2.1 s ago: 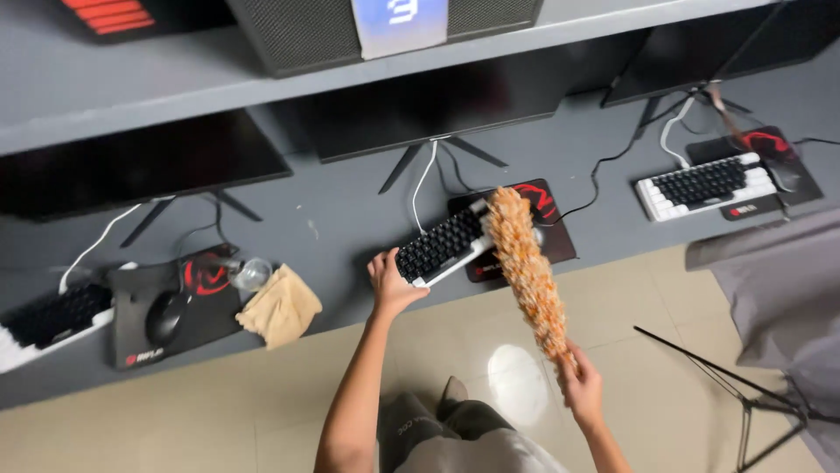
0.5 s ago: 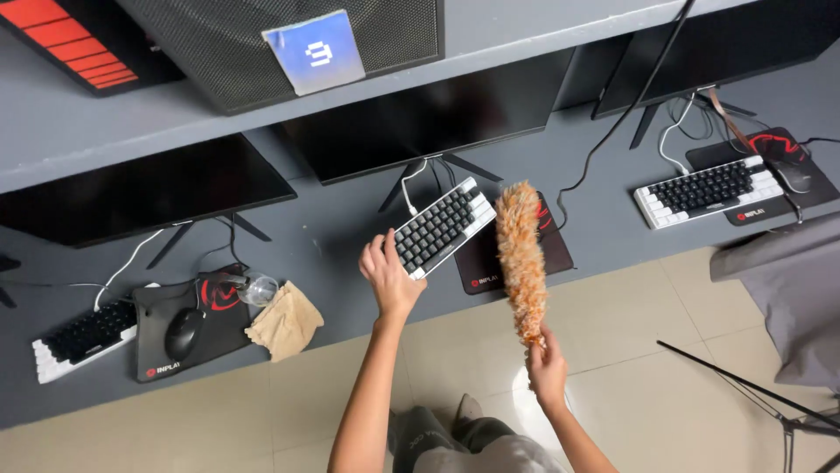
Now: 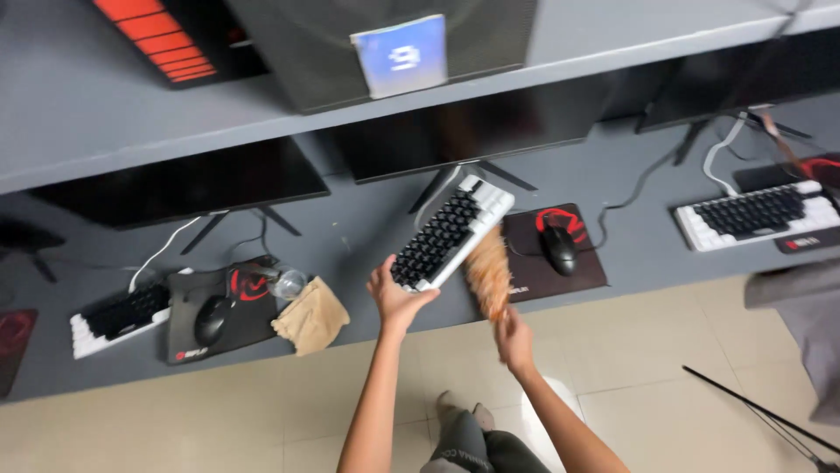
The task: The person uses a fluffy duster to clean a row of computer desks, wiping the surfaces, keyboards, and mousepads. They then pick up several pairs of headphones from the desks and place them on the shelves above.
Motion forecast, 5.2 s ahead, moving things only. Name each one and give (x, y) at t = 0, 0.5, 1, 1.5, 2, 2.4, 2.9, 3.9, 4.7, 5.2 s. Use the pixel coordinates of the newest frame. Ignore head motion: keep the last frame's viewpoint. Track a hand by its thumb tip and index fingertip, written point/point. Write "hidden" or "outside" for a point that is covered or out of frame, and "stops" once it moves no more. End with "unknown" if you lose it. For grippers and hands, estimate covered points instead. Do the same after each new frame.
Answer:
orange fluffy duster: (490, 273) (379, 222) (455, 205) (503, 211) (525, 253) (658, 311) (645, 251) (594, 249) (496, 226) (596, 177)
black and white keyboard: (448, 235) (438, 234) (417, 242) (412, 251) (402, 257) stops
black computer mouse: (558, 248) (558, 248) (558, 248) (558, 248) (558, 248) (577, 240) (579, 252) (505, 248) (474, 236) (496, 208)
black mousepad with red logo: (541, 256) (541, 256) (541, 256) (541, 256) (541, 256) (541, 256) (541, 256) (537, 246) (499, 231) (525, 216)
left hand: (434, 292)/(391, 257) (414, 286)/(381, 247) (394, 282)/(365, 241) (377, 285)/(362, 239) (451, 269)/(444, 247) (576, 273)/(563, 248) (586, 275)/(548, 234) (523, 252)/(506, 262) (473, 230)/(478, 215) (494, 211)/(511, 198)
right hand: (500, 317)/(500, 307) (422, 276)/(420, 260) (488, 258)/(489, 244) (512, 259)/(515, 243) (578, 320)/(573, 302) (764, 382)/(739, 360) (721, 314)/(700, 297) (649, 309)/(638, 289) (544, 275)/(538, 269) (595, 224)/(598, 217)

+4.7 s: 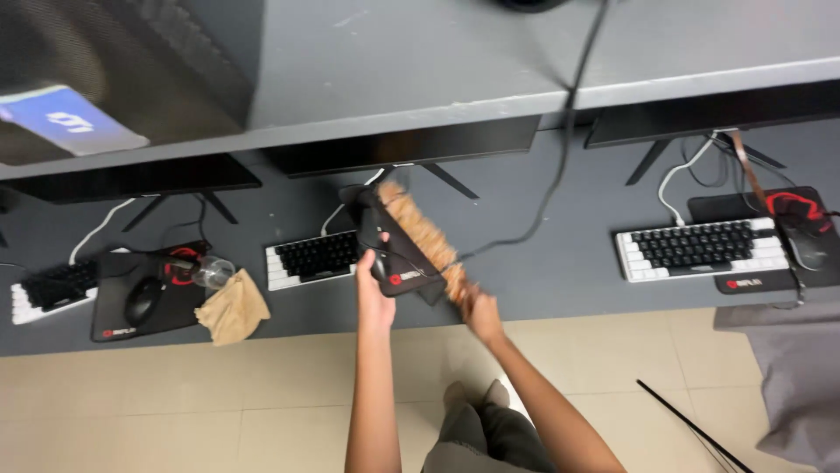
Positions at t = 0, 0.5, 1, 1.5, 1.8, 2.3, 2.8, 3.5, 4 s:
orange fluffy duster: (424, 238) (533, 196) (550, 183) (539, 244) (644, 268) (682, 311) (830, 358) (632, 292) (644, 191)
black computer mouse: (377, 255) (401, 228) (413, 285) (452, 281) (434, 284) stops
black mousepad with red logo: (402, 252) (430, 240) (439, 276) (431, 279) (422, 277) stops
black and white keyboard: (702, 248) (702, 248) (702, 248) (702, 248) (702, 248) (702, 248) (705, 253) (697, 216) (658, 229)
left hand: (368, 251)/(380, 234) (389, 234)/(413, 220) (427, 306)/(401, 279) (485, 291)/(465, 271) (565, 294)/(561, 286) (663, 301)/(653, 242) (678, 288)/(658, 236) (668, 270)/(648, 237) (631, 271)/(616, 240)
right hand: (465, 294)/(461, 287) (525, 246)/(530, 238) (532, 234)/(537, 224) (581, 308)/(581, 292) (672, 367)/(677, 342) (758, 409)/(759, 393) (829, 445)/(827, 427) (682, 326)/(672, 310) (684, 242)/(682, 243)

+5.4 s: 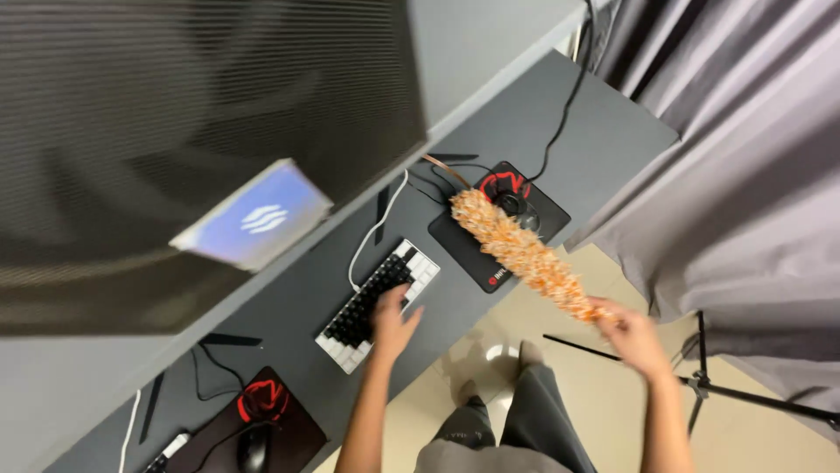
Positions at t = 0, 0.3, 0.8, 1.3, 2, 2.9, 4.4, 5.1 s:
orange fluffy duster: (525, 256) (629, 257) (591, 238) (591, 217) (579, 223) (561, 197) (521, 248) (464, 194)
black computer mouse: (522, 218) (522, 218) (503, 225) (485, 257) (503, 242) (457, 260) (432, 222) (428, 274)
black mousepad with red logo: (499, 227) (499, 227) (499, 227) (499, 227) (499, 227) (494, 230) (471, 218) (480, 251)
left hand: (420, 308)/(407, 286) (518, 249)/(509, 228) (525, 231)/(499, 205) (496, 252)/(477, 249) (517, 243)/(498, 237) (470, 263)/(448, 264) (452, 216)/(449, 207) (448, 276)/(419, 277)
right hand: (598, 317)/(590, 301) (716, 316)/(705, 295) (675, 282)/(662, 266) (661, 272)/(647, 255) (655, 277)/(643, 258) (618, 245)/(611, 235) (555, 256)/(546, 244) (513, 218)/(502, 209)

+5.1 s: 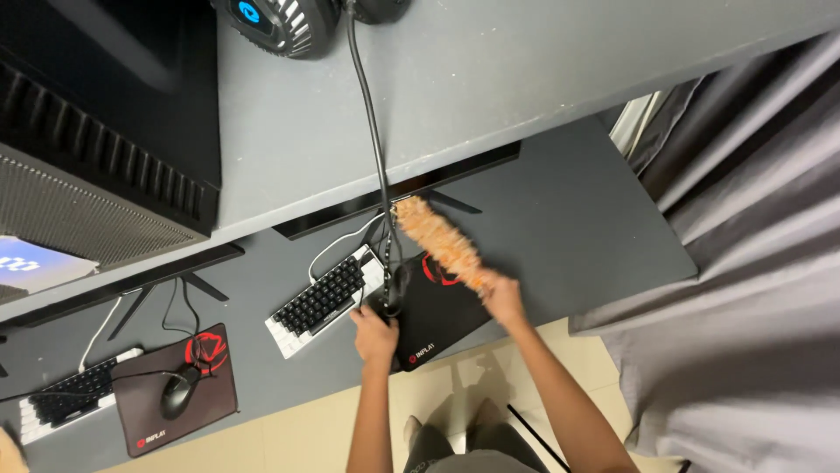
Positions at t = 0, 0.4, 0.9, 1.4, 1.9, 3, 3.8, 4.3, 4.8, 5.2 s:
orange fluffy duster: (446, 246) (484, 223) (527, 236) (554, 184) (660, 201) (489, 407) outside outside outside outside
black computer mouse: (381, 306) (431, 298) (464, 285) (467, 316) stops
left hand: (393, 316)/(367, 306) (454, 294)/(412, 286) (487, 286)/(444, 256) (523, 305)/(495, 270) (554, 297)/(547, 265) (456, 409)/(462, 404) outside outside outside outside
right hand: (483, 288)/(477, 275) (521, 260)/(517, 247) (580, 295)/(577, 277) (569, 235)/(574, 235) (647, 260)/(644, 260) (483, 438)/(484, 429) outside outside outside outside

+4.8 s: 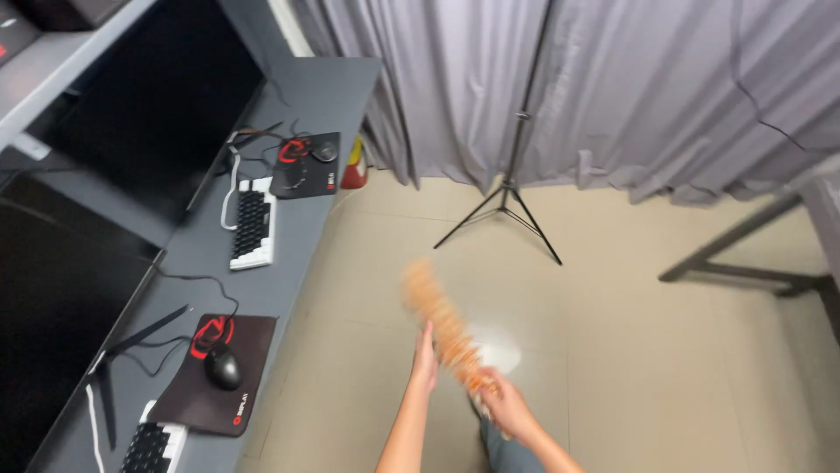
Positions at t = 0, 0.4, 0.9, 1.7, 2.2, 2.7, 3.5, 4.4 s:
orange fluffy duster: (449, 335) (516, 391) (651, 395) outside outside outside outside outside
left hand: (429, 325)/(424, 326) (496, 379)/(497, 377) (642, 384)/(638, 383) outside outside outside outside outside
right hand: (481, 390)/(478, 372) (545, 459)/(544, 436) outside/(685, 469) outside outside outside outside outside

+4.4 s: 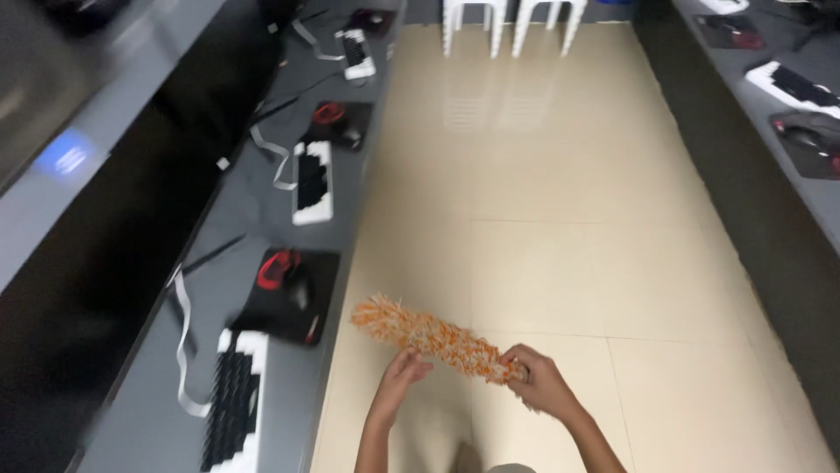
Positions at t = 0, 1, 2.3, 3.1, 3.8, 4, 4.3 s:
orange fluffy duster: (440, 342) (536, 74) outside outside outside outside outside
left hand: (417, 357)/(421, 351) (512, 89)/(517, 94) outside outside outside outside outside
right hand: (511, 382)/(505, 367) (561, 124)/(564, 118) outside outside outside outside outside

